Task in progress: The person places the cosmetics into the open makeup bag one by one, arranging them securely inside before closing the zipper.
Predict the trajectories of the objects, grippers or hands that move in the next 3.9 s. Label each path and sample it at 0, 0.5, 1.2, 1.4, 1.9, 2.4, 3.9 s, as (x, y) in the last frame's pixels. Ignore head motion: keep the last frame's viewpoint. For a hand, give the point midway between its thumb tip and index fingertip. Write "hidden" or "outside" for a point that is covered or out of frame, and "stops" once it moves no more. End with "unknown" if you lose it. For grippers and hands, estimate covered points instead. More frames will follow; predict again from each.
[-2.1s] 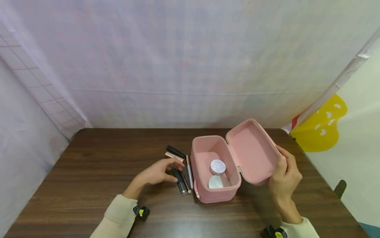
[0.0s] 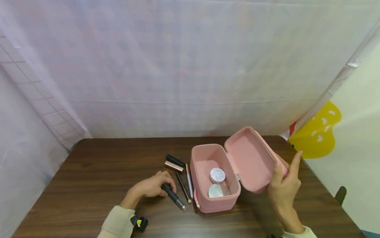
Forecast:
dark gray makeup stick with silver tip: (173, 196) (174, 196) (173, 195) (172, 197) (174, 197) (175, 198) (194, 170)
left hand: (177, 192) (175, 191) (175, 190) (176, 190) (180, 191) (181, 194) (199, 166)
right hand: (292, 156) (293, 156) (286, 152) (285, 152) (284, 152) (284, 152) (278, 154)

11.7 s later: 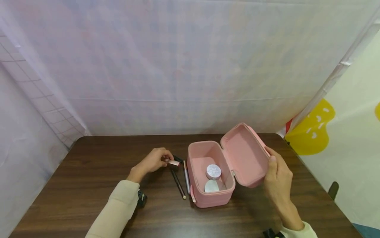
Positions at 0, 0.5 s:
left hand: (175, 160) (179, 153)

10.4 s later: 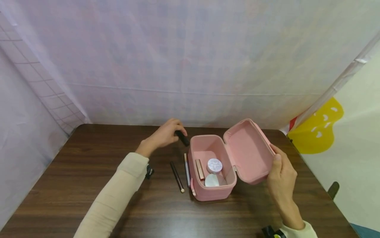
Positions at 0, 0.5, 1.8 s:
black lipstick tube: (183, 138) (192, 136) (207, 154)
left hand: (188, 136) (197, 134) (212, 150)

